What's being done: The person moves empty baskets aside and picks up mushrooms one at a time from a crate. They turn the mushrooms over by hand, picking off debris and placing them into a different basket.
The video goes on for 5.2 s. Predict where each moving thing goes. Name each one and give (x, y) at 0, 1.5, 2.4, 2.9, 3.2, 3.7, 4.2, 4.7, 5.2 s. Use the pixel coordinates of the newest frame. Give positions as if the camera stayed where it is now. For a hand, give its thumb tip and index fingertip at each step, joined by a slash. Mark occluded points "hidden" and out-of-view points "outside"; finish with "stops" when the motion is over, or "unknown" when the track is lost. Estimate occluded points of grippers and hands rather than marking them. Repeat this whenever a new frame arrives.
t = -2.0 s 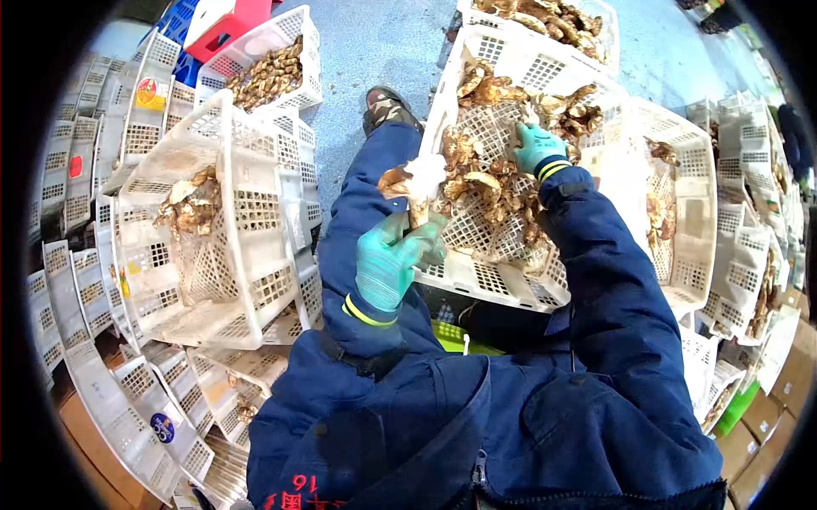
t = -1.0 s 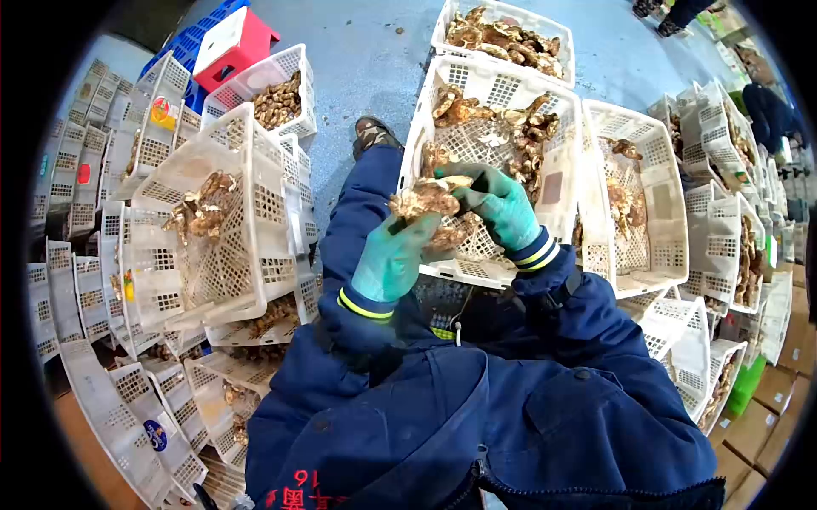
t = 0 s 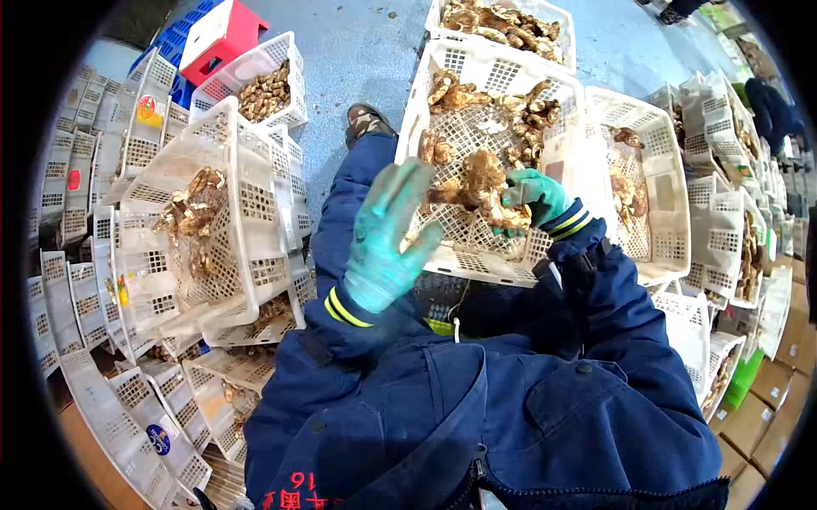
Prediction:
brown and white mushroom: hidden (418, 203) (428, 202) (220, 214) hidden hidden hidden hidden hidden
small brown mushroom: hidden hidden hidden (437, 154) (432, 146) (440, 164) (427, 233) (153, 207) hidden
left hand: (436, 228)/(431, 168) (407, 221)/(417, 219) (419, 217)/(446, 212) (189, 246)/(245, 184) (387, 226)/(414, 210) (397, 195)/(412, 183) (418, 225)/(436, 200) (158, 221)/(226, 161) (382, 192)/(371, 166)
right hand: (510, 205)/(494, 182) (456, 158)/(442, 152) (451, 206)/(418, 162) (491, 176)/(487, 162) (436, 155)/(449, 133) (473, 182)/(450, 156) (463, 257)/(453, 204) (555, 131)/(563, 115) (570, 91)/(588, 84)

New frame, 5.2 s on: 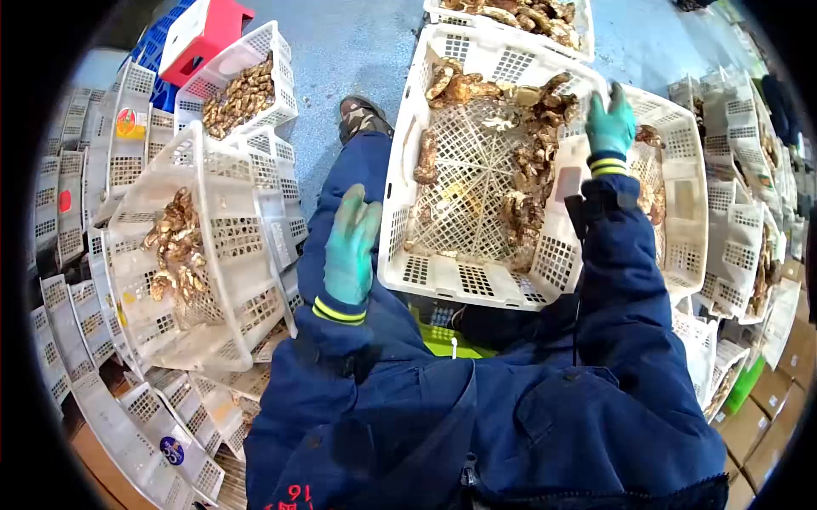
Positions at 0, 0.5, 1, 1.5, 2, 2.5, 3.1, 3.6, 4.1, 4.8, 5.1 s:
white perforated plastic basket: (485, 168) (511, 176) (504, 221) (478, 191) (479, 181) stops
brown mushroom with slender stem: hidden hidden hidden (491, 202) (480, 187) (474, 287) (456, 267) (522, 225) (661, 212) stops
tan mushroom with curved stem: hidden hidden hidden hidden hidden hidden hidden hidden (488, 213) (460, 322) (405, 283)
left hand: (372, 223)/(359, 190) (384, 257)/(373, 222) (369, 283)/(377, 266) (379, 223)/(382, 207) (422, 257)/(427, 235) (474, 339)/(495, 314) (454, 323)/(447, 283) (416, 333)/(372, 278) (429, 280)/(429, 250) (440, 300)/(483, 297) (353, 289)/(402, 275)
right hand: (594, 91)/(615, 84) (625, 172)/(623, 164) (651, 179)/(646, 175) (578, 166)/(584, 160) (479, 175)/(488, 168) (527, 340)/(478, 252) (502, 355)/(469, 324) (570, 273)/(546, 262) (504, 218)/(508, 193) (500, 303)/(458, 291) (535, 242)/(531, 196)

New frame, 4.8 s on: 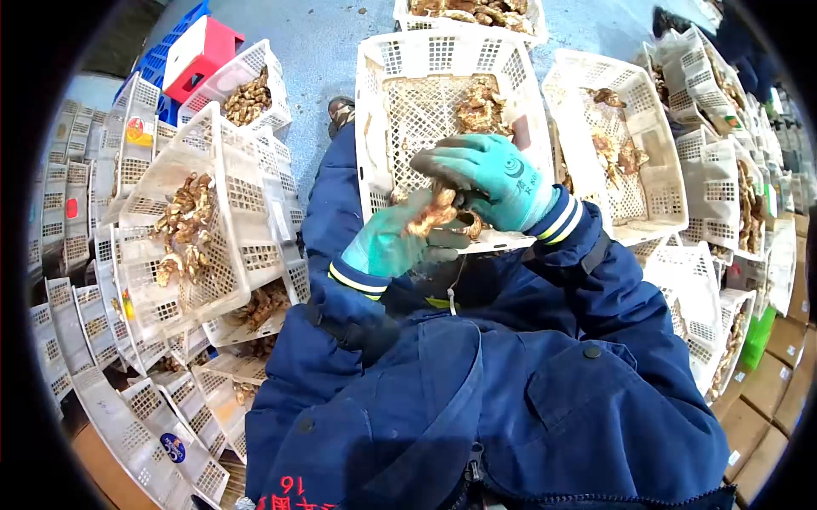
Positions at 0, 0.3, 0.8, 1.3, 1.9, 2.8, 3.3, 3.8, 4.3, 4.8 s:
tan mushroom with curved stem: (434, 210) (385, 189) hidden hidden hidden hidden hidden hidden hidden hidden
long-stemmed brown mushroom: hidden hidden (466, 175) (483, 156) (486, 173) (245, 141) hidden hidden hidden hidden
mottled brown-capped mushroom: (463, 223) (463, 223) (463, 223) hidden hidden (456, 212) (467, 221) (396, 202) hidden hidden
ragged brown mushroom: (477, 116) (477, 116) (477, 116) (477, 116) (477, 116) (477, 116) (477, 116) (477, 116) (477, 116) (455, 120)
left hand: (413, 188)/(455, 200) (342, 195)/(383, 184) (346, 183)/(386, 172) (445, 214)/(469, 214) (457, 234)/(463, 230) (255, 185)/(294, 152) (389, 213)/(419, 208) (379, 226)/(395, 217) (376, 188)/(392, 173) (417, 192)/(431, 195)
right hand: (467, 191)/(423, 162) (488, 143)/(480, 114) (476, 183)/(476, 179) (504, 177)/(457, 151) (469, 212)/(461, 195) (452, 231)/(451, 204) (502, 225)/(454, 163) (505, 181)/(496, 142) (537, 137)/(535, 125) (463, 131)/(461, 116)

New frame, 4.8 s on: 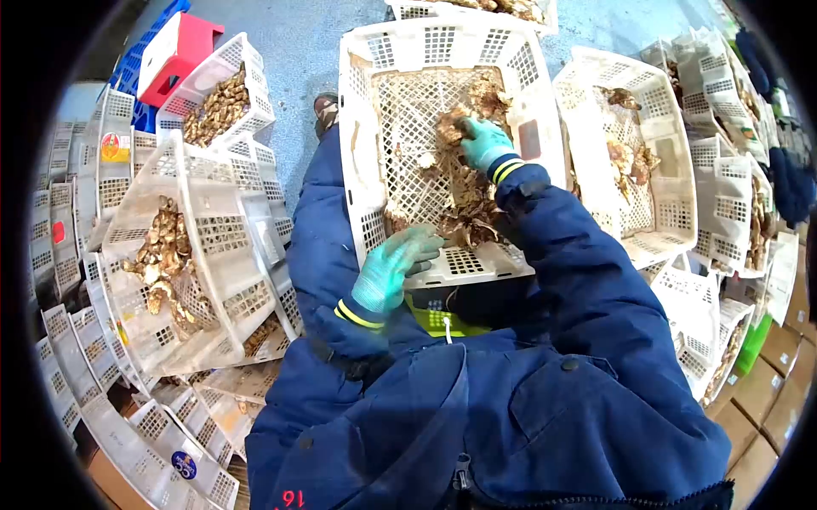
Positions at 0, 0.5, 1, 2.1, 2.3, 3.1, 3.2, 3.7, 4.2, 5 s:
white perforated plastic basket: (444, 147) (444, 147) (444, 147) (512, 245) (449, 100) hidden hidden hidden hidden outside
ragged brown mushroom: (456, 129) (408, 215) (397, 193) hidden hidden hidden hidden hidden hidden hidden
left hand: (414, 236)/(429, 229) (366, 230)/(366, 208) (388, 241)/(386, 214) (342, 305)/(366, 286) (215, 372)/(220, 327) unknown
right hand: (465, 141)/(463, 123) (480, 182)/(466, 152) (503, 189)/(486, 178) unknown

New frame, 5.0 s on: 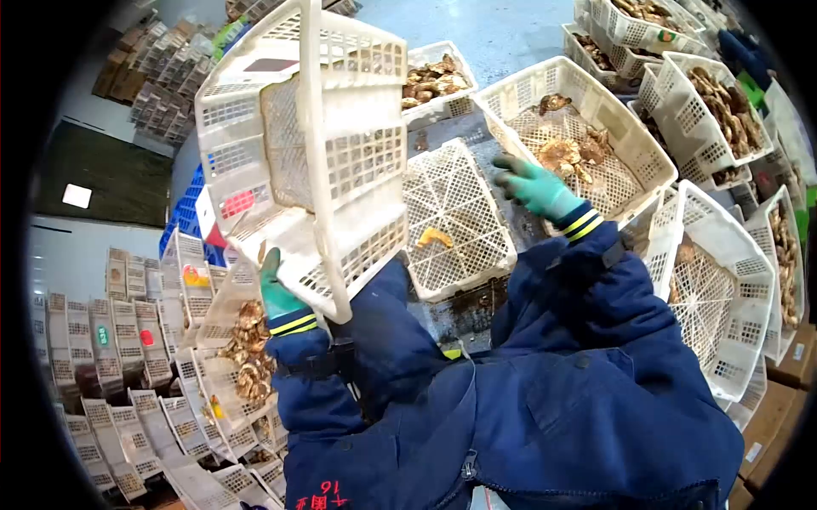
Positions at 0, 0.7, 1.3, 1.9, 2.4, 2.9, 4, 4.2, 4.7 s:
white perforated plastic basket: (309, 153) (289, 182) (309, 191) stops
white perforated plastic basket: (428, 84) (428, 84) (413, 94) (411, 112) (411, 113) (394, 121) (424, 211) (433, 210) (431, 215)
left hand: (272, 253)/(286, 234) (228, 231)/(213, 230) (339, 238)/(344, 232) (335, 231)/(344, 229) (334, 230)/(348, 230) (327, 232)/(341, 229) (356, 270)/(366, 257) (353, 299)/(364, 284) (354, 301)/(362, 290)
right hand: (496, 187)/(488, 167) (370, 163)/(362, 143) (447, 102)/(452, 87) (429, 111)/(437, 105) (436, 107)/(434, 109) (384, 122)/(383, 126) (431, 290)/(426, 282) (464, 291)/(473, 282) (439, 268)/(444, 259)

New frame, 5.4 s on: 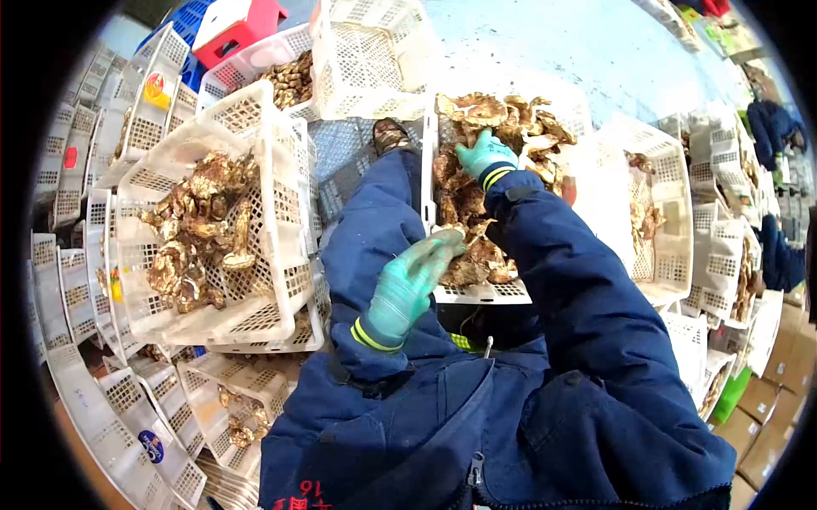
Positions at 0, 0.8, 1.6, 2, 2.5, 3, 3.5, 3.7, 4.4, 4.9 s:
large mushroom with long curved stem: (472, 117) (620, 193) (644, 206) (640, 209) (640, 209) (640, 209) (640, 209) (640, 209) hidden hidden
large flat-capped mushroom: hidden hidden hidden hidden (506, 150) (489, 203) (511, 229) (553, 211) (633, 202) (633, 202)
left hand: (447, 253)/(456, 236) (540, 334)/(536, 307) (522, 277)/(518, 267) (530, 269)/(526, 263) (490, 255)/(492, 239) (495, 272)/(509, 267) (512, 289)/(522, 295) (514, 288)/(524, 276) (510, 255)/(526, 265) (483, 236)/(501, 245)
right hand: (463, 147)/(493, 138) (612, 234)/(561, 216) (648, 226)/(653, 221) (656, 186)/(667, 173) (535, 147)/(531, 140) (576, 207)/(537, 201) (515, 278)/(503, 256) (560, 235)/(561, 213) (594, 168)/(596, 146) (529, 162)/(526, 145)

